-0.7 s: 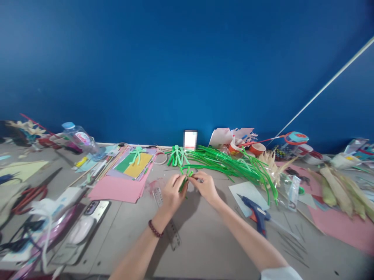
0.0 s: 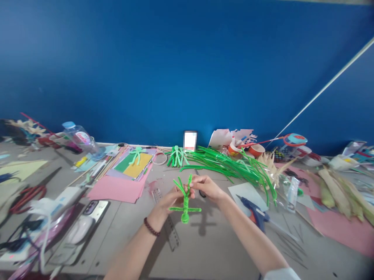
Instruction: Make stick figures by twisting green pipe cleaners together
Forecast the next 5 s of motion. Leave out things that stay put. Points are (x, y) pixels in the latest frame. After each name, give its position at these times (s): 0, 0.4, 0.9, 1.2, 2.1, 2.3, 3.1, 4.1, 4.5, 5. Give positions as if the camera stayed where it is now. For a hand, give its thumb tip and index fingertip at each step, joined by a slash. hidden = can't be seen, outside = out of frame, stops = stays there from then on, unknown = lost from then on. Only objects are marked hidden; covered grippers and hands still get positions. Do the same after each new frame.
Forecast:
green pipe cleaner stick figure: (186, 201) (188, 191) (188, 191) (192, 203) (186, 183) (187, 180) (192, 201) (189, 193) (188, 189) (183, 221)
left hand: (188, 192)/(189, 195) (189, 185)/(187, 190) (186, 182)/(189, 186) (189, 190)/(193, 194) (187, 185)/(187, 189) (186, 188)/(188, 189) (191, 194)/(188, 195) (192, 188)/(187, 192) (189, 187)/(186, 192) (179, 213)/(178, 212)
right hand: (190, 185)/(191, 192) (188, 181)/(188, 185) (190, 179)/(190, 184) (192, 186)/(194, 192) (191, 181)/(190, 184) (191, 180)/(190, 182) (194, 185)/(193, 189) (191, 182)/(191, 186) (187, 183)/(188, 186) (181, 210)/(178, 212)

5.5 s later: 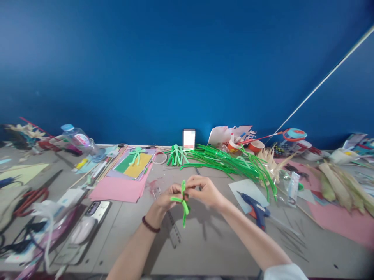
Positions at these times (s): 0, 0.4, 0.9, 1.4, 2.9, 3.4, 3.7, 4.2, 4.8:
green pipe cleaner stick figure: (184, 202) (188, 185) (189, 185) (190, 197) (185, 187) (185, 181) (186, 179) (187, 177) (185, 181)
left hand: (183, 198)/(183, 201) (188, 181)/(187, 187) (186, 184)/(187, 187) (189, 188)/(188, 194) (189, 181)/(190, 187) (184, 181)/(186, 184) (184, 182)/(187, 184) (186, 183)/(189, 182) (183, 177)/(185, 176)
right hand: (185, 191)/(183, 195) (189, 178)/(189, 182) (189, 179)/(190, 183) (192, 182)/(192, 187) (188, 178)/(190, 182) (186, 181)/(189, 180) (187, 181)/(189, 179) (190, 180)/(190, 178) (189, 181)/(187, 181)

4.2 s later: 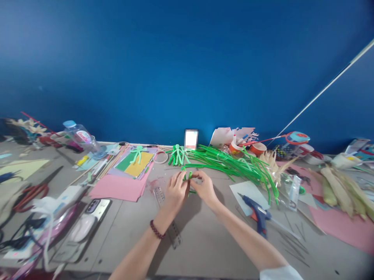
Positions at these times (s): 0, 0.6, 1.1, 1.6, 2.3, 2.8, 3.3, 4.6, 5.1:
green pipe cleaner stick figure: (188, 177) (187, 181) (187, 185) (186, 185) (191, 199) (192, 199) (195, 189) (186, 171) (184, 177)
left hand: (187, 183)/(191, 182) (185, 177)/(186, 176) (184, 177)/(182, 177) (184, 176)/(182, 178) (187, 180)/(187, 181) (187, 180)/(187, 181) (180, 175)/(182, 172) (171, 169)/(175, 167) (184, 175)/(184, 177)
right hand: (192, 180)/(192, 178) (190, 181)/(189, 181) (189, 181)/(184, 181) (189, 183)/(183, 182) (188, 188)/(188, 191) (187, 186)/(189, 193) (191, 177)/(192, 182) (197, 171)/(196, 173) (190, 178)/(189, 182)

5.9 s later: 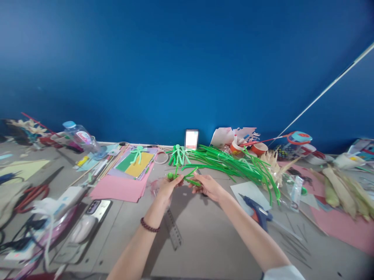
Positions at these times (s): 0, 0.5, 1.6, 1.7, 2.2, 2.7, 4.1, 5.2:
green pipe cleaner stick figure: (185, 179) (186, 176) (185, 179) (185, 178) (191, 175) (194, 174) (195, 173) (196, 171)
left hand: (183, 176)/(182, 177) (181, 175)/(185, 172) (187, 177)/(186, 181) (188, 177)/(188, 182) (191, 181)/(194, 180) (186, 181)/(189, 177) (186, 179)/(187, 175) (184, 179)/(186, 177)
right hand: (192, 173)/(189, 182) (190, 179)/(188, 180) (194, 181)/(188, 179) (192, 178)/(187, 176) (190, 178)/(186, 177) (191, 177)/(191, 175) (195, 174)/(197, 175) (198, 171)/(200, 174)

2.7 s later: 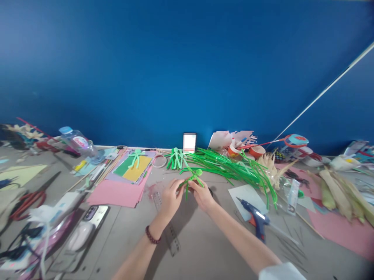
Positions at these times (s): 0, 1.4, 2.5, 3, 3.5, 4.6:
green pipe cleaner stick figure: (191, 179) (192, 178) (194, 176) (188, 182) (186, 184) (182, 185)
right hand: (189, 182)/(188, 180) (192, 179)/(194, 180) (195, 176)/(197, 179) (189, 182)/(187, 179) (187, 186)/(186, 180) (186, 185)/(186, 188)

